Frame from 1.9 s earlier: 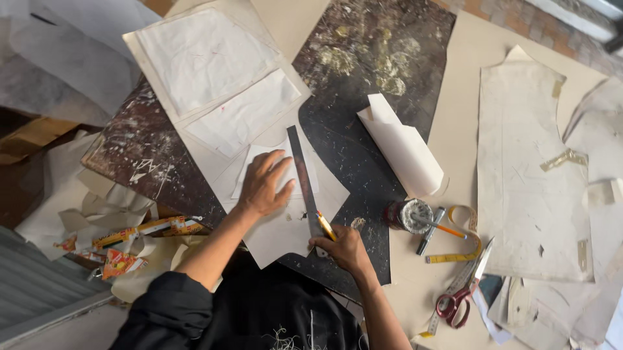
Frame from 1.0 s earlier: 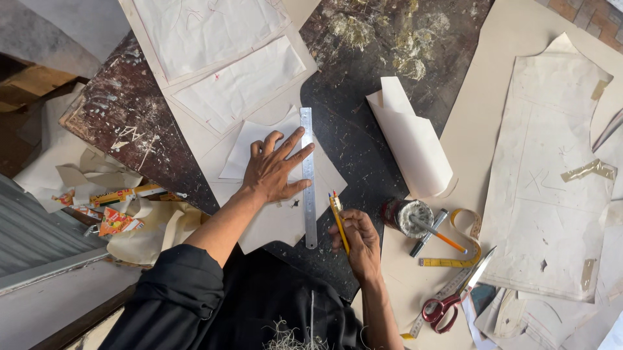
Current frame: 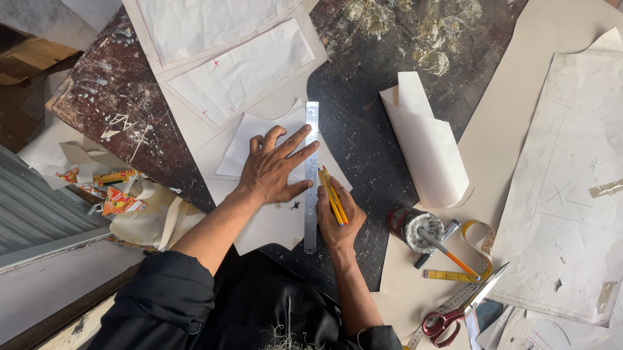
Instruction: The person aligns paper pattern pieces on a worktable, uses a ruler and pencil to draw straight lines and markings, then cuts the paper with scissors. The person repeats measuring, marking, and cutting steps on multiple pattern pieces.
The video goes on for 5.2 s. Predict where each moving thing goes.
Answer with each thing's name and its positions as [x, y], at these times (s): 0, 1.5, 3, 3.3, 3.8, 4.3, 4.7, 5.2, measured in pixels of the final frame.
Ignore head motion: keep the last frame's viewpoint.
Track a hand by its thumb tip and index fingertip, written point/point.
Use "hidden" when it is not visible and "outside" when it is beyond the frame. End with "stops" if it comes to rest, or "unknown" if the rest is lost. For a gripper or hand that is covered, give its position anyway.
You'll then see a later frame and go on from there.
steel ruler: [311, 177] [310, 162] stops
yellow pencils taped together: [333, 196] [338, 188] [348, 186] [330, 170] [352, 187] [340, 161] [330, 154] [341, 157]
left hand: [311, 185]/[314, 146] [312, 174]/[309, 132] [310, 166]/[303, 122] [309, 168]/[302, 122] [309, 167]/[298, 121] [312, 171]/[293, 121] stops
right hand: [322, 191]/[332, 179] [327, 183]/[333, 170] [337, 180]/[341, 169] [318, 163]/[323, 150] [341, 180]/[341, 171] [327, 157]/[331, 145] [318, 148]/[320, 136] [328, 152]/[330, 142]

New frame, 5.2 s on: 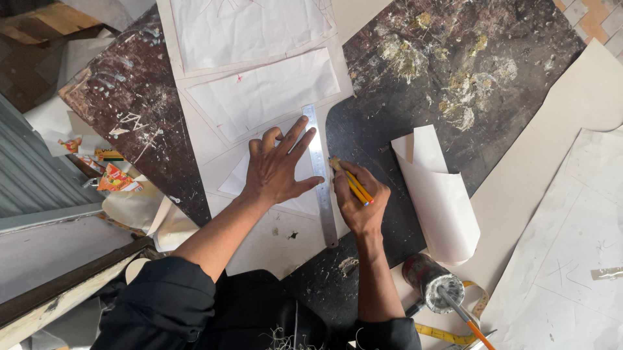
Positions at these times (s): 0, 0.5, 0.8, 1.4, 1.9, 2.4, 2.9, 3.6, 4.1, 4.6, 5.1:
steel ruler: [320, 175] [321, 179] [321, 179] [320, 174] [319, 176] [318, 171] [320, 178] [285, 175] [255, 177] [267, 171] [269, 168]
yellow pencils taped together: [352, 182] [349, 165] [342, 162] [344, 169] [344, 229] [341, 235] [320, 246] [269, 250] [253, 236] stops
large pattern card with white paper panels: [263, 97] [263, 97] [263, 97] [263, 97] [263, 97] [266, 102] [276, 102] [263, 99] [270, 106] stops
left hand: [320, 188]/[310, 134] [317, 183]/[308, 136] [317, 183]/[309, 136] [314, 176]/[308, 133] [306, 166]/[302, 122] [199, 72]/[200, 51] [191, 13]/outside [142, 40]/[139, 33] [262, 137]/[276, 129] [273, 145]/[286, 128] [275, 142]/[289, 124]
right hand: [340, 175]/[343, 164] [339, 158]/[341, 146] [331, 156]/[335, 142] [329, 167]/[331, 162] [328, 234]/[338, 220] [324, 237]/[341, 221] [311, 248]/[321, 236] [257, 242]/[269, 239] [238, 226]/[253, 221] stops

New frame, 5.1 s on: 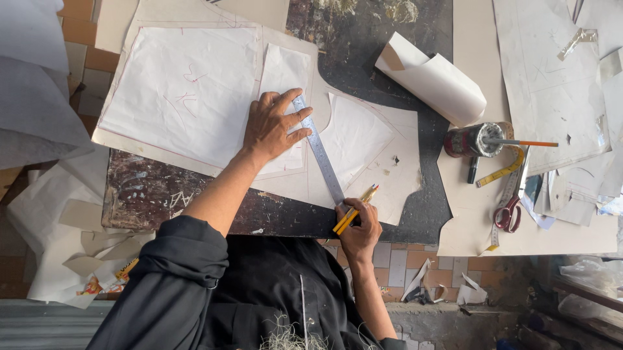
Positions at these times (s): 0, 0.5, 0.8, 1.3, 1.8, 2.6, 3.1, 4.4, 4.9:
steel ruler: [321, 156] [319, 155] [321, 155] [321, 155] [327, 168] [324, 177] [325, 169] [292, 200] [292, 200]
yellow pencils taped together: [355, 210] [354, 209] [355, 208] [356, 210] [368, 214] [324, 167] [381, 227] [360, 176] [362, 182]
left hand: [308, 134]/[308, 113] [307, 134]/[304, 112] [307, 133]/[305, 111] [307, 135]/[306, 113] [311, 128]/[303, 121] [304, 115]/[301, 116] [306, 128]/[309, 114] [252, 191]/[244, 172] [250, 190]/[240, 170]
right hand: [337, 208]/[347, 201] [337, 208]/[346, 201] [337, 207]/[346, 200] [337, 208]/[347, 201] [354, 207]/[358, 201] [315, 162]/[315, 151] [377, 219]/[371, 209] [353, 174]/[348, 165] [358, 179]/[353, 170]

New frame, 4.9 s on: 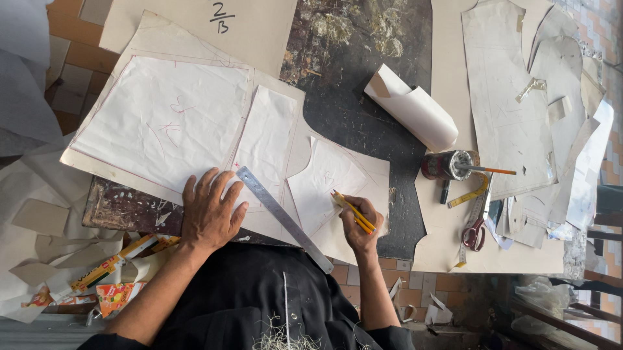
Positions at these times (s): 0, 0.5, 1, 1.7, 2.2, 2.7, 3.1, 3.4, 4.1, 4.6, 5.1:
steel ruler: [285, 220] [285, 220] [285, 220] [285, 220] [285, 220] [285, 220] [277, 219] [288, 219] [422, 285] [476, 257] [481, 242]
yellow pencils taped together: [353, 211] [351, 205] [276, 169] [283, 171] [288, 185] [300, 187] [310, 218] [339, 241] [420, 339] [469, 297] [507, 222]
large pattern card with white paper panels: [255, 138] [255, 138] [255, 138] [255, 138] [255, 138] [255, 138] [211, 161] [225, 165] [286, 43] [346, 11] [409, 16]
left hand: [246, 205]/[239, 183] [241, 203]/[232, 184] [190, 191]/[176, 172] [192, 188]/[176, 171] [192, 186]/[175, 168] [195, 187]/[181, 169] [89, 180]/[31, 184] [80, 191]/[72, 182] [142, 80]/[151, 73] [243, 48]/[271, 50] [316, 178]/[313, 166]
right hand: [350, 207]/[346, 198] [347, 203]/[344, 194] [268, 171]/[266, 159] [276, 170]/[275, 162] [281, 183]/[279, 172] [288, 182]/[288, 174] [292, 234]/[294, 216] [338, 254]/[329, 241] [406, 328]/[424, 323] [456, 288]/[472, 287] [487, 218]/[507, 216]

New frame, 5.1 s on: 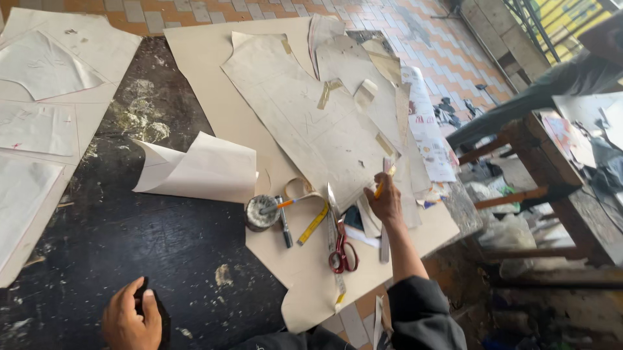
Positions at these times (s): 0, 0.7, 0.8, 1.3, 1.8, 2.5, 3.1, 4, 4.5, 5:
steel ruler: [386, 211] [321, 237] stops
yellow pencils taped together: [384, 182] [389, 103] [385, 101] [406, 41] [216, 86] outside outside [184, 152] outside [118, 283]
taped XL pattern card: [307, 112] [300, 109] [299, 108] [304, 50] [52, 139] outside outside [61, 337] stops
curled white paper piece: [200, 169] [200, 169] [200, 169] [200, 169] [200, 169] [200, 169] [200, 169] [200, 169] [151, 214] [147, 284]
glue can with orange brush: [261, 213] [261, 213] [261, 213] [261, 213] [261, 213] [204, 265] [139, 323] [249, 183] stops
left hand: [149, 289]/[140, 278] [170, 299]/[154, 290] [174, 298]/[157, 288] [168, 277]/[154, 267] [61, 335]/[26, 302] outside/[35, 343] outside outside [112, 304]/[124, 270] [90, 330]/[70, 322]
right hand: [367, 190]/[379, 178] [372, 137]/[381, 113] [372, 133]/[377, 112] [406, 66]/[401, 63] [293, 112]/[289, 97] [131, 185]/[125, 164] [171, 337]/[174, 277] [234, 160]/[237, 137] [159, 275]/[151, 257] [209, 263]/[210, 237]

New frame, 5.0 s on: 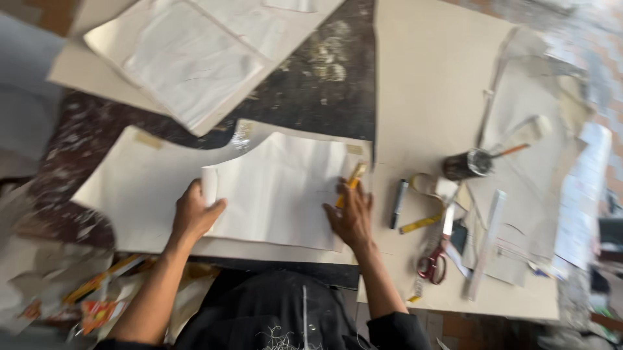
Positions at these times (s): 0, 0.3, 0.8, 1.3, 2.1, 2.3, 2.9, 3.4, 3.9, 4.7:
yellow pencils taped together: [350, 185] [340, 189] [331, 203] [406, 177] stops
curled white paper piece: [277, 192] [271, 196] [283, 185] [287, 148] [291, 149] stops
red-handled scissors: [439, 249] [439, 249] [439, 249] [439, 249] [443, 256] [439, 259] [438, 256] [446, 249] [465, 270] [427, 256]
left hand: [224, 200]/[211, 185] [199, 203]/[185, 193] [201, 146]/[193, 133] [312, 201]/[308, 167] [306, 227]/[296, 183] [307, 230]/[296, 185] [308, 225]/[300, 182] [297, 221]/[297, 183] [295, 219]/[295, 179] [301, 217]/[300, 179]
right hand: [323, 205]/[336, 185] [326, 211]/[341, 190] [319, 226]/[338, 205] [352, 233]/[375, 207] [434, 271]/[438, 267] [430, 271]/[437, 272] [462, 173]/[522, 171] [426, 267]/[446, 260] [444, 300]/[450, 281] [428, 285]/[437, 281]

